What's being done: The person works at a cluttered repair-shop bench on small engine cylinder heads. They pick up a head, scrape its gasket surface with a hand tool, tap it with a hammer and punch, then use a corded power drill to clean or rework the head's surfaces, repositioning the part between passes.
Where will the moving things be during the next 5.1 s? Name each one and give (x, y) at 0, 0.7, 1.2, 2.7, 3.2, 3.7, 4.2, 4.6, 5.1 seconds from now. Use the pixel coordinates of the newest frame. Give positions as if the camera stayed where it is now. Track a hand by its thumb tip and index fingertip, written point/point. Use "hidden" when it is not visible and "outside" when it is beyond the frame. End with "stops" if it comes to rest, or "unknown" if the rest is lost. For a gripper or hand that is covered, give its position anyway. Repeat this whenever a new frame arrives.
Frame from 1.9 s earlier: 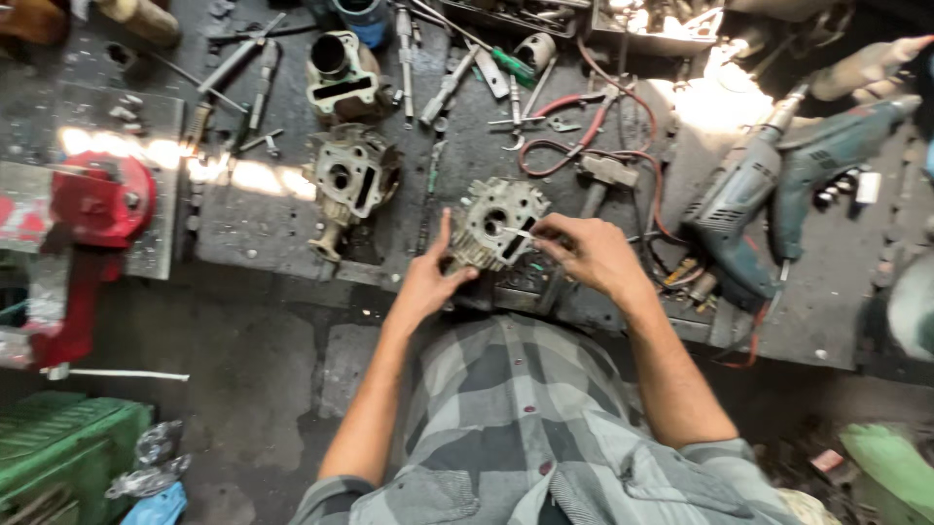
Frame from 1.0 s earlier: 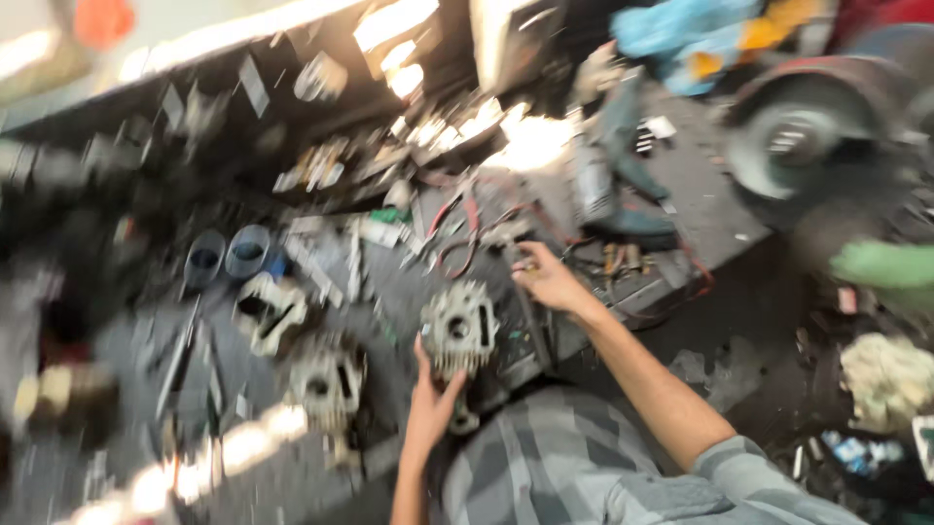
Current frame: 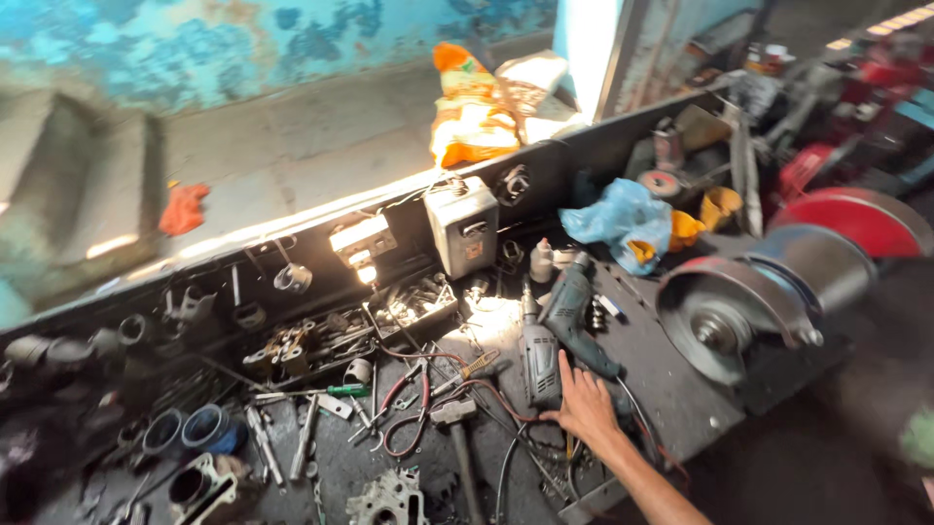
silver finned cylinder head with short flanged pipe: (388, 503) (387, 517) (386, 512) (371, 522) stops
grey corded power drill: (543, 365) (616, 315) (624, 323) hidden (543, 389) (529, 400) stops
thick steel punch-like rod tool: (304, 437) (304, 437) (304, 437) (304, 437) (304, 437) (304, 437) (296, 457) (310, 454) (295, 435)
left hand: (398, 500)/(354, 484) outside outside outside outside outside outside outside outside
right hand: (544, 420)/(566, 350) (647, 379)/(627, 370) (651, 359)/(648, 382) unknown

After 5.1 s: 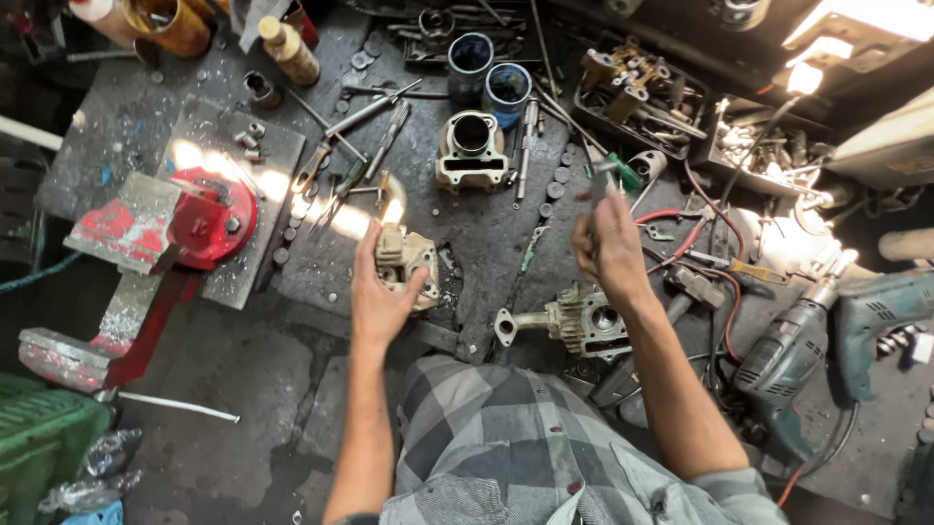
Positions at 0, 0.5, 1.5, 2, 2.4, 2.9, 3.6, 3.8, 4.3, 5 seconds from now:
thick steel punch-like rod tool: (603, 197) (479, 268) (469, 267) (502, 266) (496, 264) (479, 270) (489, 279) (473, 279) (456, 297) (472, 278)
left hand: (420, 266)/(384, 226) (381, 234)/(391, 218) (390, 228)/(399, 226) (389, 228)/(401, 229) (389, 228)/(401, 229) (391, 229)/(401, 228) stops
right hand: (589, 209)/(575, 206) (480, 279)/(479, 263) (469, 274)/(469, 255) (477, 276)/(480, 255) (478, 275)/(480, 269) (470, 280)/(476, 278) (470, 292)/(470, 288) (468, 297)/(467, 287) (468, 305)/(469, 298) (467, 299)/(466, 288)

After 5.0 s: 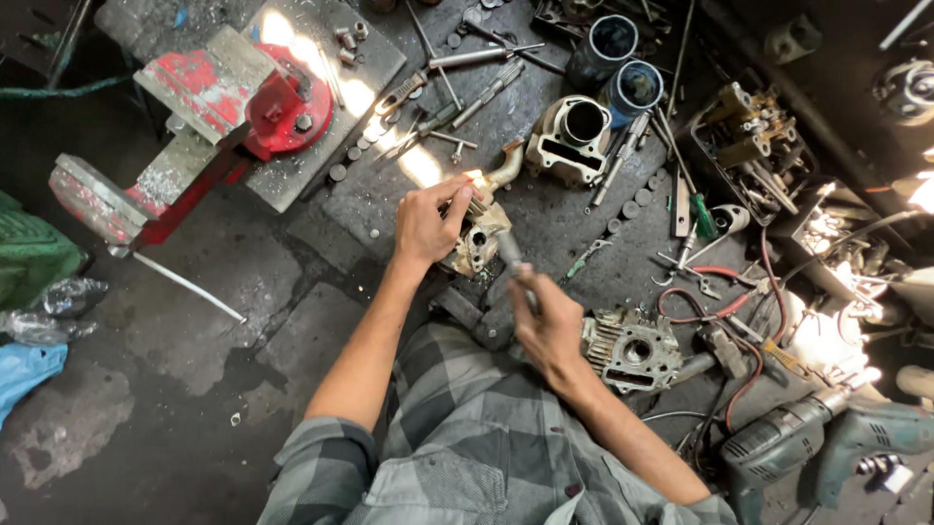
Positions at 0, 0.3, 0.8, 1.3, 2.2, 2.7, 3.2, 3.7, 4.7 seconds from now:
thick steel punch-like rod tool: (518, 267) (515, 268) (498, 279) (542, 280) (548, 273) (522, 275) (521, 270) (534, 264) (514, 271)
right hand: (511, 286)/(515, 276) (511, 287)/(516, 283) (521, 296)/(525, 293) (526, 293)/(536, 295) (529, 289)/(541, 280) (527, 296)/(531, 282) (538, 281)/(546, 272) (525, 283)/(532, 275) (525, 281)/(526, 267)

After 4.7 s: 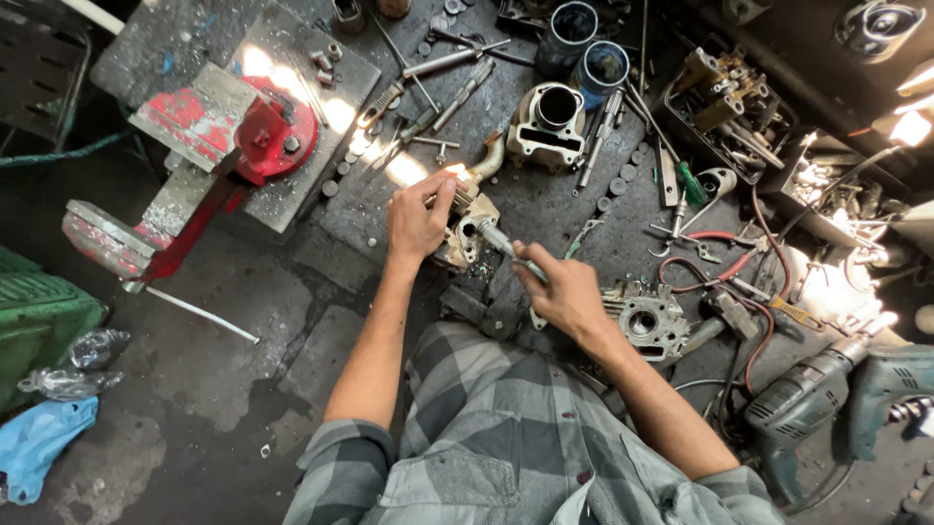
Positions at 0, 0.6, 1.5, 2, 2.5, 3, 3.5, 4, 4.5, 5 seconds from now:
thin scraper blade with yellow-brown handle: (781, 306) (781, 306) (781, 306) (781, 306) (781, 306) (781, 306) (781, 306) (762, 309) (543, 257) (518, 238)
thick steel punch-like rod tool: (512, 252) (511, 249) (515, 249) (524, 242) (522, 236) (595, 203) (605, 190) stops
right hand: (524, 261)/(523, 247) (531, 252)/(533, 238) (524, 257)/(528, 247) (523, 255)/(532, 244) (522, 254)/(530, 243) (597, 222)/(605, 219) (653, 226)/(669, 194) (762, 314)/(775, 302) (552, 272)/(552, 248) (504, 242)/(511, 240)

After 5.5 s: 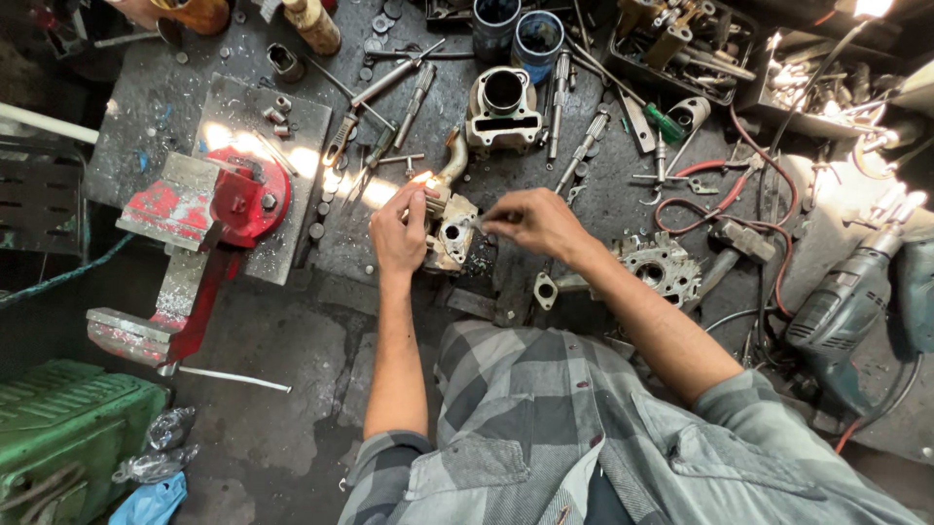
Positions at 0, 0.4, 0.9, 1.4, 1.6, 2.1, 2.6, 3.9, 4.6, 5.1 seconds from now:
thin scraper blade with yellow-brown handle: (498, 220) (495, 218) (491, 230) (494, 248) (506, 235) (505, 268) (508, 253) (503, 245) (509, 220) (497, 234)
right hand: (486, 242)/(485, 236) (481, 234)/(480, 223) (477, 252)/(478, 241) (487, 244)/(487, 241) (499, 236)/(499, 231) (496, 258)/(497, 253) (501, 249)/(502, 241) (503, 245)/(502, 235) (507, 221)/(508, 217) (483, 241)/(488, 232)

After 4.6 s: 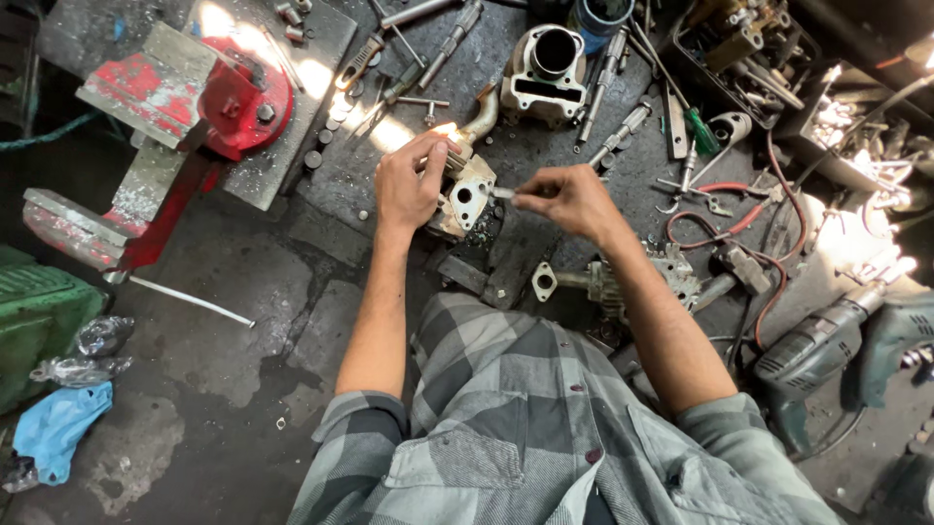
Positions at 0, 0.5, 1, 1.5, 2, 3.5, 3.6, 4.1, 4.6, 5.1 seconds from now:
thin scraper blade with yellow-brown handle: (522, 194) (507, 207) (494, 186) (503, 190) (500, 213) (505, 229) (505, 236) (516, 218) (519, 206) (522, 190)
right hand: (519, 195)/(520, 191) (490, 210)/(497, 202) (485, 211)/(492, 204) (487, 218)/(494, 207) (490, 218)/(498, 207) (490, 237)/(504, 232) (491, 238)/(506, 233) (509, 217)/(525, 216) (505, 202)/(532, 208) (509, 196)/(538, 197)

